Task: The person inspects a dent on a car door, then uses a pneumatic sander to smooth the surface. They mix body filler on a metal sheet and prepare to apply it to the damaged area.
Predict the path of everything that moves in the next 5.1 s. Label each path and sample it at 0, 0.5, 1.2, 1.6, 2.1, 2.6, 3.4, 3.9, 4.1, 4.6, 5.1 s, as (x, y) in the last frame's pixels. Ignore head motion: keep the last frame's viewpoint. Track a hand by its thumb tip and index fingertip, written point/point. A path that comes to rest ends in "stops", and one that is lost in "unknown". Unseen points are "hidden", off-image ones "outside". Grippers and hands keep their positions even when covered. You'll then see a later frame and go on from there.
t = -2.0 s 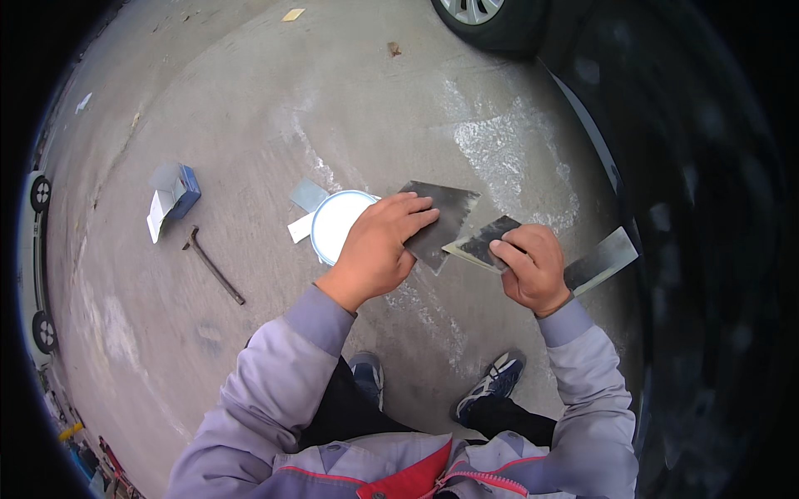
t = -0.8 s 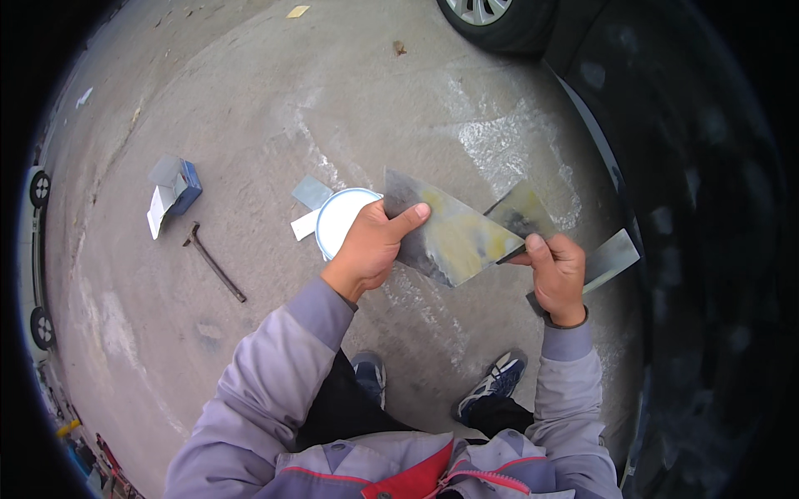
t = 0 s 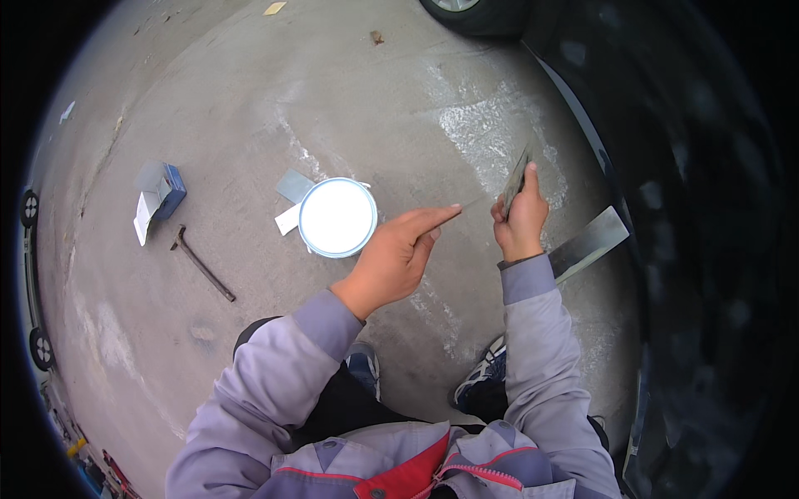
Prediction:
large metal filler spreader sheet: (459, 208) (449, 188) (427, 187) (426, 198) (431, 207) (439, 204) (430, 168) (426, 132) (479, 159) (459, 144) (298, 107)
small metal filler scraper: (514, 183) (480, 204) (538, 178) (502, 196) (490, 190) (523, 178) (481, 170) (459, 133) (501, 162) (485, 150) (337, 100)
white body filler can: (337, 218) (337, 218) (337, 218) (337, 218) (337, 218) (337, 218) (337, 218) (319, 228) (319, 234) (378, 224) (416, 230)
round can lid: (338, 217) (338, 217) (338, 217) (338, 217) (338, 217) (338, 217) (338, 217) (322, 218) (320, 220) (396, 209) (424, 222)
left hand: (437, 228)/(449, 211) (419, 214)/(443, 189) (402, 205)/(418, 195) (404, 185)/(420, 189) (423, 199)/(441, 201) (401, 177)/(417, 175) (433, 180)/(448, 191) (447, 163)/(453, 165) (481, 190)/(481, 194) (467, 170)/(469, 183) (323, 109)/(335, 109)
right hand: (524, 175)/(505, 182) (504, 198)/(499, 203) (542, 183)/(541, 180) (505, 197)/(505, 201) (494, 187)/(497, 202) (538, 191)/(526, 182) (504, 164)/(490, 155) (344, 230)/(361, 165) (333, 249)/(327, 172) (401, 224)/(425, 154) (423, 240)/(449, 177)

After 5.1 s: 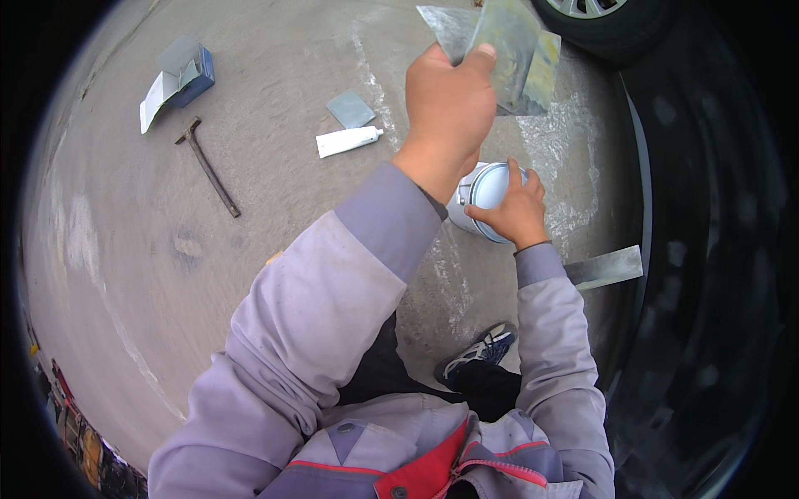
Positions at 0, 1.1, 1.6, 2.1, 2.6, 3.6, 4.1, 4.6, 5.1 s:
large metal filler spreader sheet: (456, 31) (536, 89) (534, 123) (528, 123) (498, 302) (493, 298) (498, 295) (497, 295) (466, 185)
small metal filler scraper: (506, 50) (578, 124) (580, 154) (622, 197) (570, 180) (483, 189) (474, 191) (486, 207) (552, 207)
white body filler can: (484, 202) (501, 204) stops
round can lid: (498, 198) (469, 296) stops
left hand: (490, 50)/(493, 56) (560, 113)/(548, 110) (563, 131)/(549, 131) (521, 96)/(513, 98) (476, 290)/(475, 287) (471, 283)/(468, 280) (472, 282)/(471, 279) (473, 284)/(472, 280) (475, 167)/(468, 164)
right hand: (474, 212)/(518, 161) (557, 232)/(547, 239) (579, 157)/(570, 148) (622, 203)/(621, 195) (583, 204)/(588, 189) (495, 218)/(489, 209) (490, 219)/(480, 219) (496, 211)/(487, 209) (563, 213)/(557, 199)

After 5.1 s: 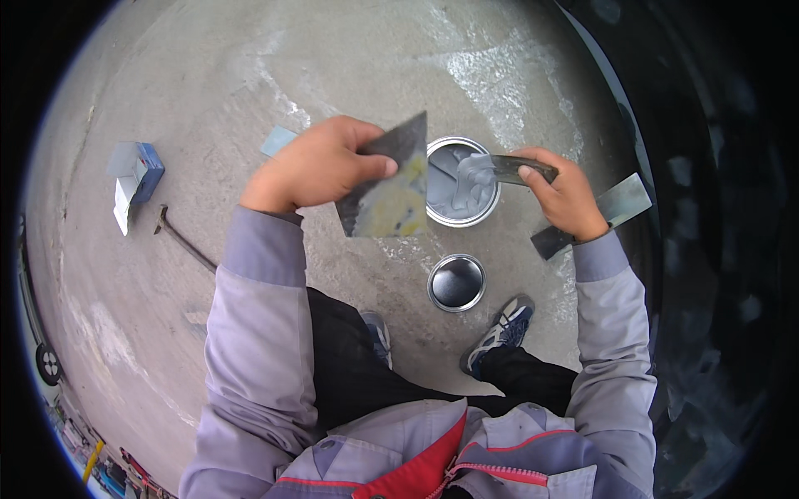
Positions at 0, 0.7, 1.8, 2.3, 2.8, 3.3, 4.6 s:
large metal filler spreader sheet: (390, 187) (465, 124) (469, 115) (474, 116) (505, 119) (480, 113) (444, 65)
small metal filler scraper: (509, 168) (628, 170) (577, 151) (579, 153) (637, 130) (619, 181) (616, 137)
left hand: (389, 166)/(387, 163) (451, 125)/(453, 120) (397, 74)/(436, 48) (404, 77)/(441, 52) (425, 72)/(457, 52) (408, 67)/(434, 43) (357, 46)/(385, 18)
right hand: (523, 170)/(512, 157) (663, 193)/(653, 162) (609, 213)/(618, 194) (612, 197)/(604, 167) (668, 178)/(663, 133) (634, 250)/(625, 210) (642, 161)/(633, 124)

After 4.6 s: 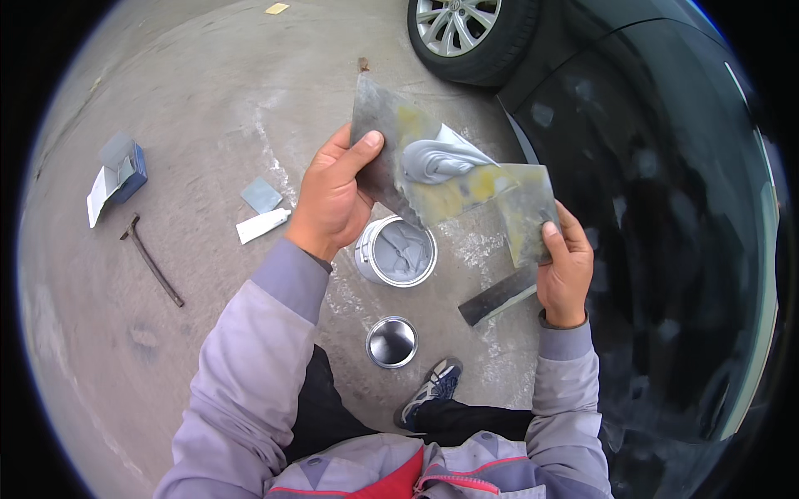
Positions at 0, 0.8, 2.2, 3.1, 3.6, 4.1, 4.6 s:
large metal filler spreader sheet: (422, 160) (437, 199) (372, 155) (365, 152) (421, 176) (422, 198) (175, 191)
small metal filler scraper: (527, 212) (520, 282) (311, 125) (301, 123) (354, 131) (360, 148) (107, 197)
round can lid: (391, 342) (391, 342) (431, 299) (401, 248) (404, 257) stops
left hand: (375, 135)/(394, 120) (401, 163)/(420, 151) (345, 135)/(347, 130) (336, 130)/(341, 128) (395, 156)/(399, 160) (398, 192)/(399, 197) (140, 198)/(146, 182)
right hand: (545, 226)/(541, 202) (501, 249)/(479, 264) (452, 290)/(460, 283) (396, 260)/(428, 219) (363, 276)/(383, 239) (289, 260)/(297, 262) (280, 217)/(284, 228)

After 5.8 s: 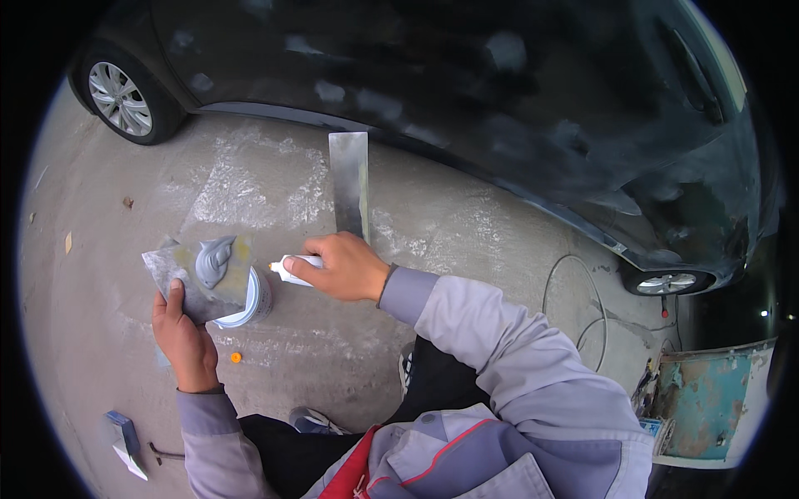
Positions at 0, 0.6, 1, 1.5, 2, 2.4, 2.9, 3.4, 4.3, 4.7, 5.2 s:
large metal filler spreader sheet: (202, 274) (262, 262) (252, 263) (249, 265) (250, 262) (249, 263) (243, 261) (239, 261) (139, 285) (158, 259) (154, 266)
small metal filler scraper: (171, 246) (220, 218) (207, 222) (201, 226) (200, 225) (198, 225) (190, 229) (182, 236) (103, 313) (126, 284) (121, 288)
white body filler can: (242, 303) (242, 303) (242, 303) (242, 303) (242, 303) (242, 303) (242, 303) (242, 303) (225, 302) (231, 292) (239, 280)
round can lid: (242, 301) hidden hidden hidden hidden hidden hidden hidden (216, 301) (222, 292) (230, 282)
white hardener tube: (298, 268) (310, 266) (289, 273) (282, 273) (279, 274) (277, 276) (278, 280) (270, 279) (203, 297) (212, 294) (222, 290)
left hand: (173, 279)/(177, 267) (228, 258)/(234, 247) (224, 263)/(230, 252) (227, 265)/(232, 254) (227, 265)/(232, 254) (227, 263)/(231, 253) (221, 264)/(225, 253) (217, 265)/(220, 254) (123, 300)/(123, 290) (147, 274)/(150, 265) (143, 283)/(147, 271)
right hand: (291, 262)/(317, 268) (322, 263)/(350, 253) (308, 265)/(344, 256) (302, 263)/(337, 256) (300, 264)/(336, 260) (297, 267)/(332, 263) (297, 270)/(331, 265) (291, 268)/(325, 262) (227, 312)/(225, 251) (238, 299)/(248, 261) (242, 284)/(256, 243)

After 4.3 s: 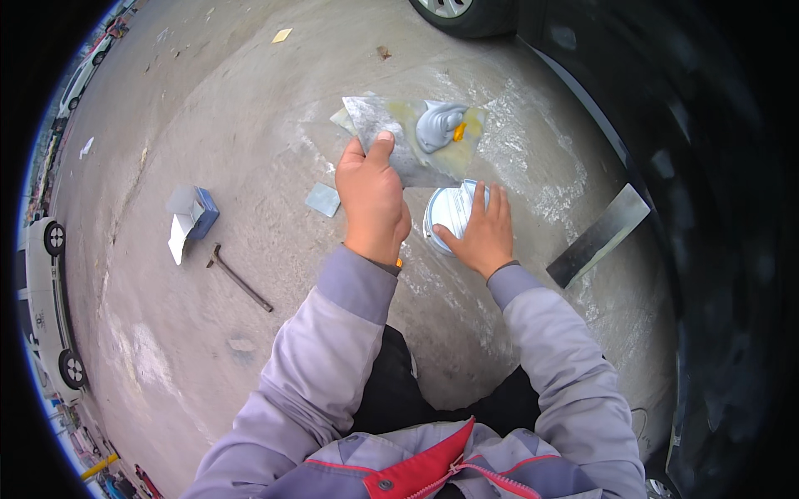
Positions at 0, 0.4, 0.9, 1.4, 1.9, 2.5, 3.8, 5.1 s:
large metal filler spreader sheet: (418, 137) (455, 137) (440, 137) (442, 135) (546, 263) (561, 172) (605, 225) (648, 204)
small metal filler scraper: (342, 119) (384, 119) (369, 116) (379, 103) (576, 174) (627, 250) (683, 245) (624, 259)
white body filler can: (452, 221) (460, 217) (467, 213) (394, 171) (411, 170) stops
round can lid: (457, 217) (462, 213) (468, 209) (394, 163) (411, 158) stops
white hardener tube: (462, 207) (463, 209) (463, 211) (390, 150) (407, 154) stops
left hand: (386, 132)/(388, 122) (429, 136)/(434, 131) (413, 137)/(420, 131) (417, 132)/(421, 121) (545, 232)/(558, 224) (536, 157)/(548, 150) (590, 190)/(587, 171) (622, 220)/(626, 183)
right hand: (440, 228)/(485, 182) (449, 223)/(485, 203) (460, 215)/(501, 196) (439, 170)/(447, 158) (588, 200)/(572, 188) (648, 258)/(636, 242) (683, 272)/(678, 243) (635, 276)/(645, 253)

